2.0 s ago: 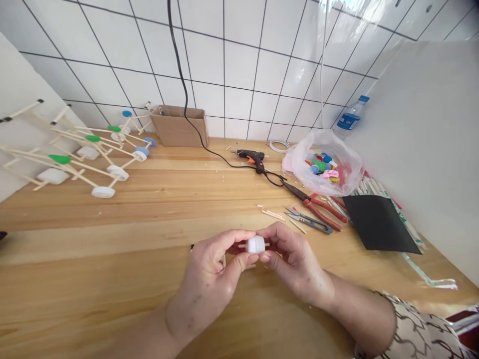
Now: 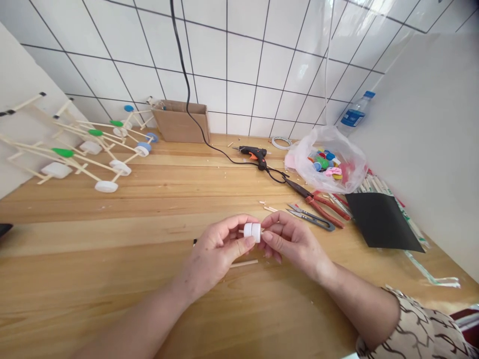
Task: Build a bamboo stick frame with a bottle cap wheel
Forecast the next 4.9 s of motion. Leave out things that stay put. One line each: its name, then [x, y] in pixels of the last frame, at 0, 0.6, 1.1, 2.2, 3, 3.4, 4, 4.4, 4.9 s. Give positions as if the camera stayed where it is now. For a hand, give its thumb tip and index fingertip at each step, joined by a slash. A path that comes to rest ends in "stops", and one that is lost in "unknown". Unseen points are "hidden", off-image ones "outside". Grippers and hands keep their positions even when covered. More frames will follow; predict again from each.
white bottle cap wheel on a stick axle: [252, 232] [255, 236] [254, 234] [259, 228] [257, 231] [255, 231] [258, 262] [263, 270] [254, 240]
left hand: [258, 237]/[263, 227] [255, 245]/[261, 226] [255, 240]/[260, 221] [260, 240]/[252, 219] [264, 243]/[258, 227] [263, 244]/[260, 231] [263, 274]/[266, 269] [272, 256]/[262, 251] [260, 239]/[255, 232]
right hand: [262, 233]/[263, 231] [259, 234]/[268, 241] [259, 229]/[265, 238] [266, 227]/[268, 233] [264, 230]/[265, 237] [267, 230]/[264, 241] [267, 279]/[252, 251] [265, 252]/[259, 250] [254, 265]/[259, 239]

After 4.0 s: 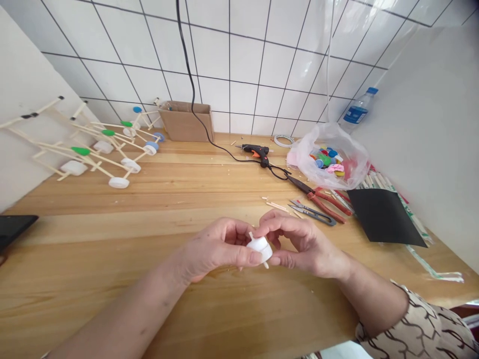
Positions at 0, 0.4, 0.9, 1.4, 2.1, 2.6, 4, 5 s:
white bottle cap wheel on a stick axle: [260, 249] [265, 257] [256, 231] [259, 227] stops
left hand: [265, 260]/[267, 257] [273, 244]/[263, 241] [262, 229]/[257, 224] [261, 229]/[266, 217] [265, 241]/[263, 225] [265, 240]/[261, 224] [260, 236]/[260, 220] [264, 234]/[263, 219]
right hand: [268, 265]/[254, 239] [266, 241]/[261, 240] [257, 253]/[260, 230] [261, 239]/[268, 228] [263, 243]/[262, 231] [263, 243]/[259, 230] [259, 241]/[259, 229] [261, 242]/[256, 227]

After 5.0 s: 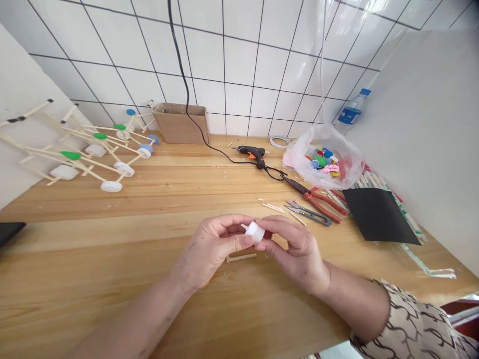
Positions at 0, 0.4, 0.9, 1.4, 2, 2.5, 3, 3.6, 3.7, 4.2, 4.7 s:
white bottle cap wheel on a stick axle: [255, 232] [253, 234] [253, 240] [256, 252] [257, 233] [255, 242] stops
left hand: [260, 236]/[259, 221] [259, 241]/[258, 225] [257, 245]/[260, 220] [261, 259]/[269, 233] [237, 232]/[238, 236] [236, 227]/[240, 235] [235, 228]/[244, 235] [235, 229]/[250, 232] [236, 230]/[249, 234] [242, 228]/[249, 235] [245, 263]/[242, 247]
right hand: [256, 245]/[251, 229] [256, 247]/[251, 228] [263, 251]/[249, 231] [260, 264]/[254, 248] [262, 239]/[259, 233] [261, 247]/[252, 240] [264, 245]/[253, 241] [260, 246]/[250, 244] [260, 245]/[250, 242] [260, 244]/[249, 240] [260, 246]/[252, 243]

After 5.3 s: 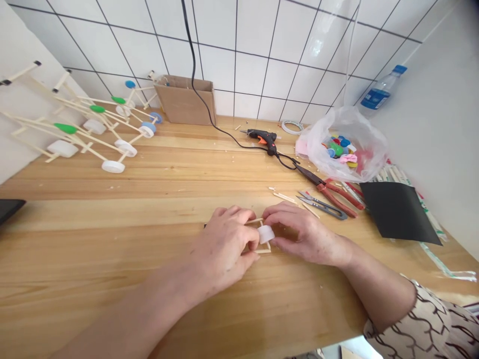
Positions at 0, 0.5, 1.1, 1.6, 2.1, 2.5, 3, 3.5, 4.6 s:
left hand: [255, 253]/[249, 259] [256, 252]/[251, 260] [255, 249]/[250, 258] [255, 246]/[251, 256] [255, 250]/[250, 259] [255, 249]/[250, 258] [255, 249]/[250, 258] [253, 245]/[260, 228] [252, 245]/[261, 226]

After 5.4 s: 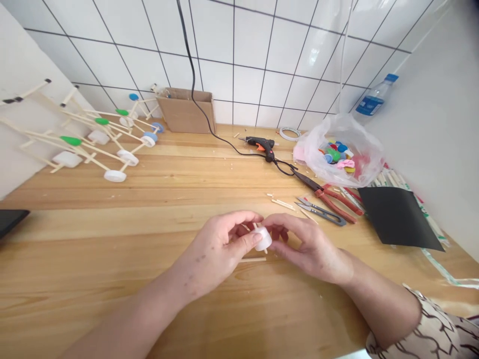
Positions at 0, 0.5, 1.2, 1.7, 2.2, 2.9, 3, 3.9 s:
right hand: [269, 243]/[261, 233] [265, 248]/[263, 236] [266, 246]/[262, 233] [266, 254]/[267, 237] [266, 252]/[269, 239] [268, 243]/[271, 231] [270, 241]/[272, 232] [272, 233]/[270, 227]

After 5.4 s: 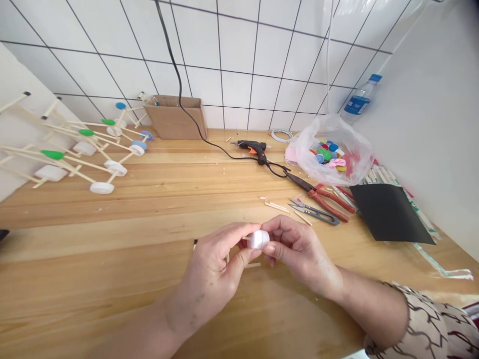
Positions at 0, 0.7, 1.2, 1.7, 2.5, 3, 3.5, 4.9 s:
left hand: [254, 246]/[263, 231] [254, 244]/[265, 233] [250, 247]/[266, 240] [256, 243]/[261, 227] [255, 247]/[263, 233] [259, 242]/[264, 226] [256, 242]/[265, 217] [256, 243]/[263, 227]
right hand: [262, 245]/[263, 239] [262, 245]/[263, 238] [262, 245]/[262, 239] [263, 240]/[263, 231] [262, 247]/[262, 240] [263, 241]/[262, 233] [263, 236]/[256, 225] [262, 243]/[264, 238]

